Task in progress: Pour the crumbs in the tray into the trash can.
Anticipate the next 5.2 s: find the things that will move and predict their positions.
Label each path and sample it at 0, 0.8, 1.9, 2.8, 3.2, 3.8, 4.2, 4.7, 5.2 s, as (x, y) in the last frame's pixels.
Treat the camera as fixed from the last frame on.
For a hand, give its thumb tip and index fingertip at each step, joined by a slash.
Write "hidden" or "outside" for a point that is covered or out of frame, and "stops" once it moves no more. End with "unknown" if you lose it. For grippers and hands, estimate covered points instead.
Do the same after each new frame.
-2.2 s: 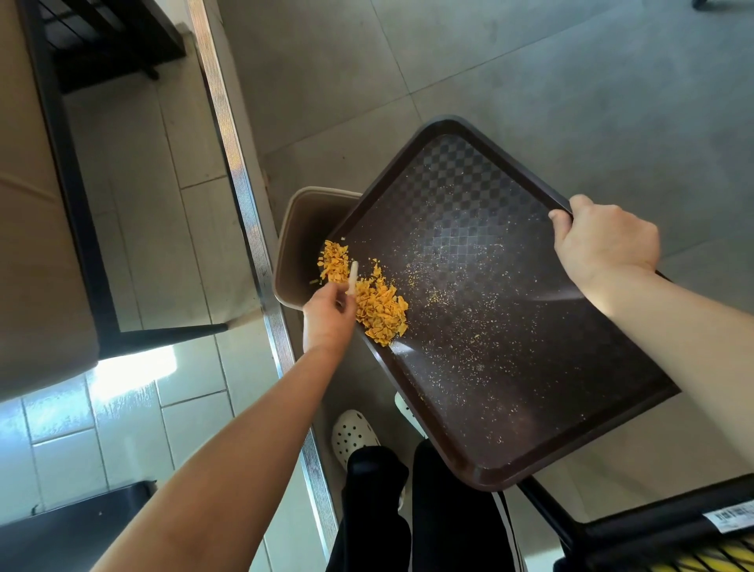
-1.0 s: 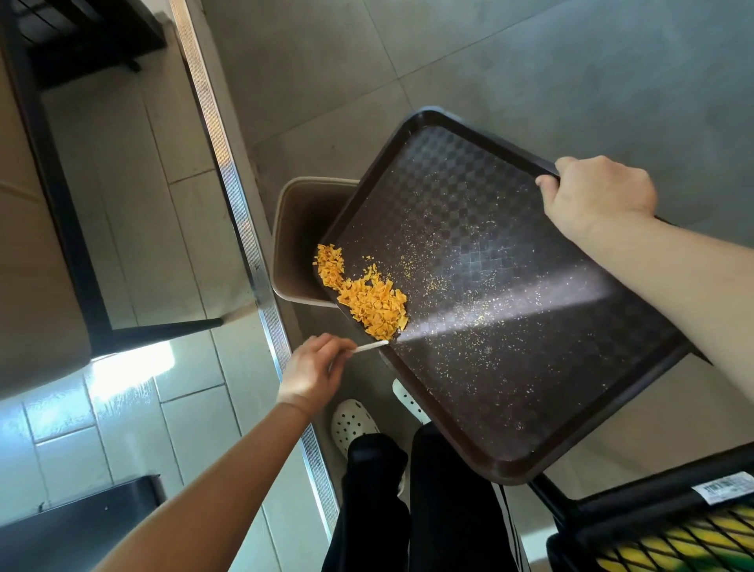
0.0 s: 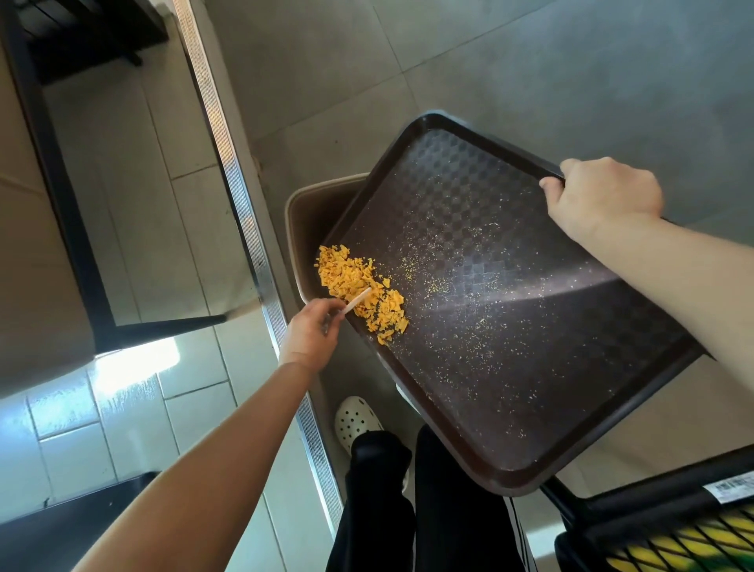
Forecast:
dark brown plastic tray: (507, 300) (533, 304) (527, 299) (525, 309) (524, 310) (527, 314) (523, 319) stops
small white stick: (355, 302) (345, 286) (390, 321) (340, 264) (332, 254) (346, 292) (341, 266) (359, 335) (351, 328)
pile of orange crumbs: (360, 289) (373, 269) (368, 272) (354, 267) (351, 263) (352, 272) (350, 277) stops
left hand: (336, 311)/(339, 302) (333, 302)/(337, 295) (368, 329)/(374, 321) (331, 272)/(333, 266) (331, 260)/(331, 254) (336, 306)/(338, 299) (330, 285)/(335, 277) (338, 329)/(347, 325) (334, 323)/(342, 319)
right hand: (554, 166)/(572, 178) (598, 167)/(618, 184) (584, 161)/(607, 178) (580, 168)/(600, 186) (579, 172)/(600, 188) (582, 177)/(600, 195) (581, 182)/(599, 201) (577, 189)/(595, 205) (574, 192)/(592, 208)

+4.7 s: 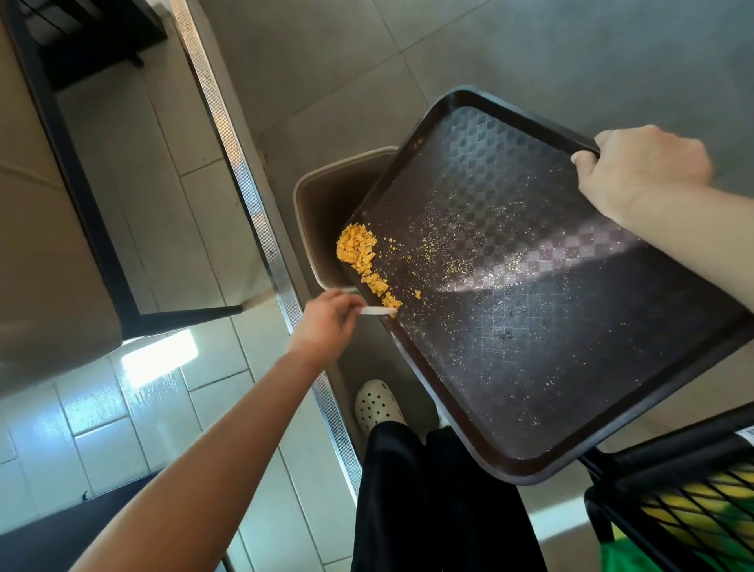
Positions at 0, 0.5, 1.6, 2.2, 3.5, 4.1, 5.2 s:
dark brown plastic tray: (540, 283) (536, 285) (536, 289) (530, 288) (519, 288) (524, 286) (532, 290)
small white stick: (375, 310) (367, 303) (384, 327) (357, 287) (360, 303) (355, 279) (355, 271)
left hand: (354, 305)/(362, 301) (349, 299)/(358, 295) (370, 313)/(375, 315) (342, 281)/(346, 280) (343, 294)/(350, 291) (336, 274)/(341, 272) (339, 258)/(343, 256)

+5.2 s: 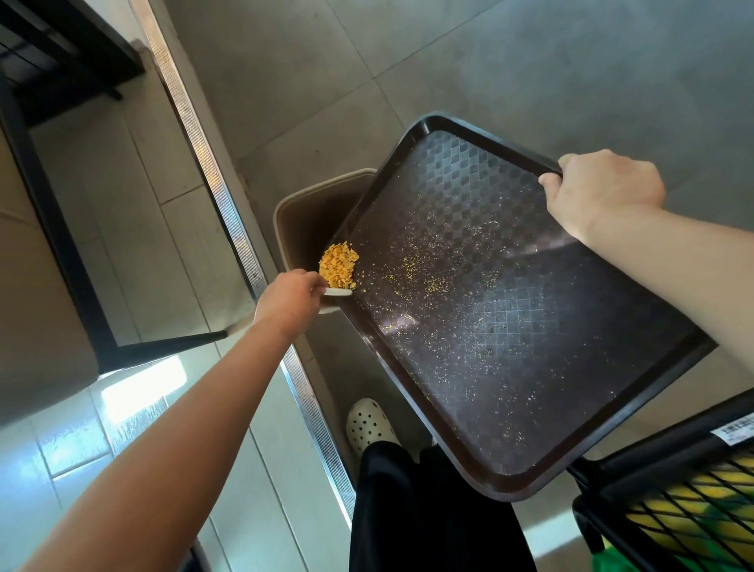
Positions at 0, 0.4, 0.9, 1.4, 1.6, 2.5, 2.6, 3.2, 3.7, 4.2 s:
small white stick: (336, 291) (340, 283) (348, 270) (338, 256) (329, 250) (322, 271) (333, 280) (338, 292) (319, 278) (339, 259)
left hand: (319, 280)/(324, 278) (324, 288)/(324, 287) (335, 277)/(334, 277) (331, 266)/(333, 268) (324, 259)/(328, 261) (311, 272)/(316, 272) (316, 275)/(320, 275) (321, 285)/(325, 288) (309, 277)/(312, 276) (328, 266)/(329, 263)

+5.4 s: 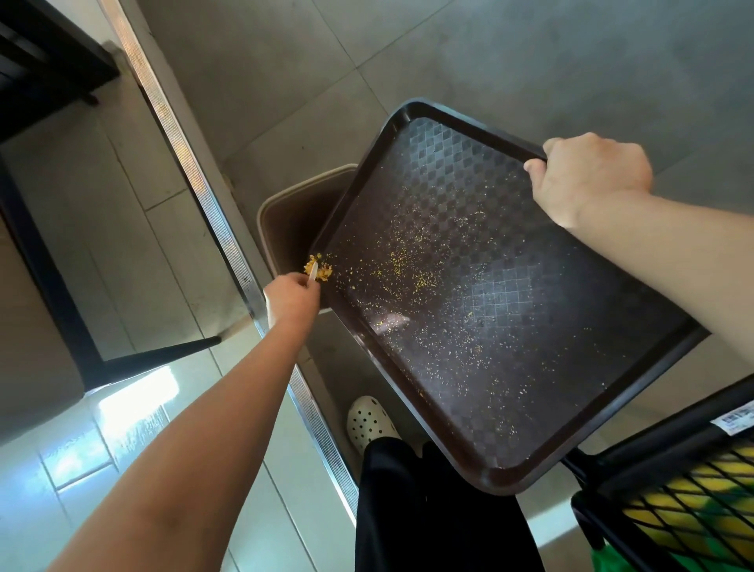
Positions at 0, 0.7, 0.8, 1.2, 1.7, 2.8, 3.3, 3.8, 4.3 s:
small white stick: (313, 272) (320, 275) (312, 277) (314, 275) (311, 266) (313, 258) (319, 258) (310, 270) (316, 268)
pile of orange crumbs: (318, 269) (318, 260) (318, 260) (319, 257) (318, 259) (325, 254) hidden hidden hidden
left hand: (310, 279)/(314, 281) (309, 279)/(313, 279) (302, 282)/(307, 281) (303, 279)/(309, 280) (306, 273)/(312, 276) (315, 263)/(316, 269) (317, 268)/(320, 274) (312, 276)/(313, 282) (313, 276)/(314, 278)
right hand: (540, 147)/(560, 156) (538, 147)/(560, 158) (538, 147)/(561, 157) (538, 144)/(561, 155) (538, 149)/(558, 162) (545, 150)/(564, 160) (542, 146)/(560, 157) (539, 149)/(557, 159) (527, 132)/(538, 142)

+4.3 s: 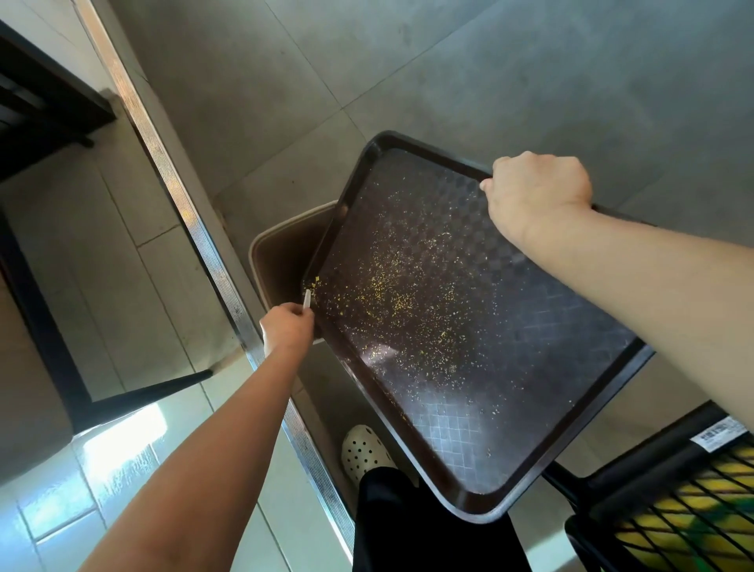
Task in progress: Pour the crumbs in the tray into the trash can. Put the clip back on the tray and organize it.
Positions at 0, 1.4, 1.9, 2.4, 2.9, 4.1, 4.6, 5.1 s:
dark brown plastic tray: (467, 318) (458, 278) (458, 281) (459, 280) (460, 279) (427, 310) hidden hidden
small white stick: (306, 300) (306, 296) (322, 284) (316, 285) (313, 292) hidden hidden hidden
left hand: (304, 308)/(305, 309) (311, 292)/(309, 303) (323, 283)/(321, 291) (317, 286)/(319, 295) (315, 293)/(315, 297) (330, 403)/(358, 398) unknown
right hand: (498, 172)/(509, 180) (456, 118)/(440, 120) (454, 122)/(438, 122) (454, 123)/(439, 123) (457, 123)/(443, 122) (458, 142)/(452, 144) unknown

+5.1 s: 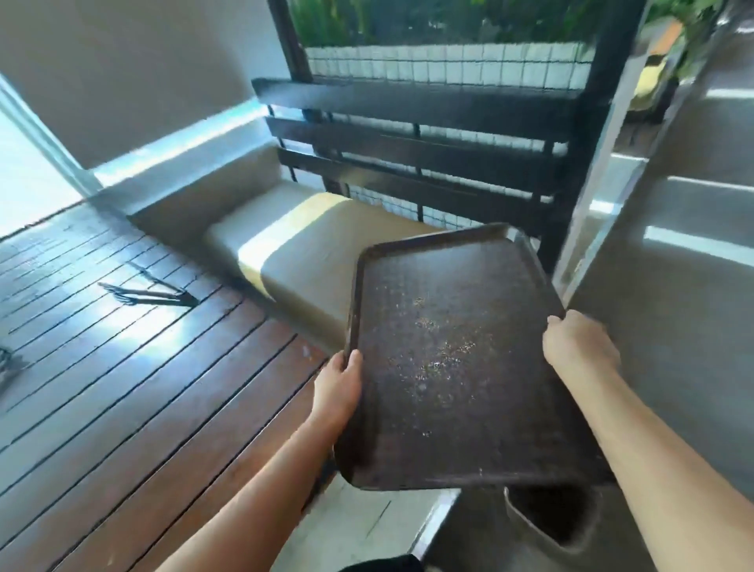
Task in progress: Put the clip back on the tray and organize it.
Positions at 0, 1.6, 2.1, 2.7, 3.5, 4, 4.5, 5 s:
dark brown plastic tray: (462, 360) (165, 438) (127, 437) (134, 429) (143, 434) stops
plain metal tongs: (151, 291) (151, 291) (151, 291) (151, 291) (151, 291) (151, 291) (153, 282) (126, 287)
left hand: (353, 350)/(357, 355) outside outside outside (12, 437)/(10, 433) (133, 313)/(126, 299) (139, 294)/(160, 265) (115, 295)/(130, 269)
right hand: (562, 317)/(566, 327) (216, 461)/(228, 456) (240, 371)/(251, 343) (237, 364)/(244, 348) (203, 320)/(212, 313) (168, 288)/(181, 277) (166, 296)/(177, 278) (147, 292)/(146, 275)

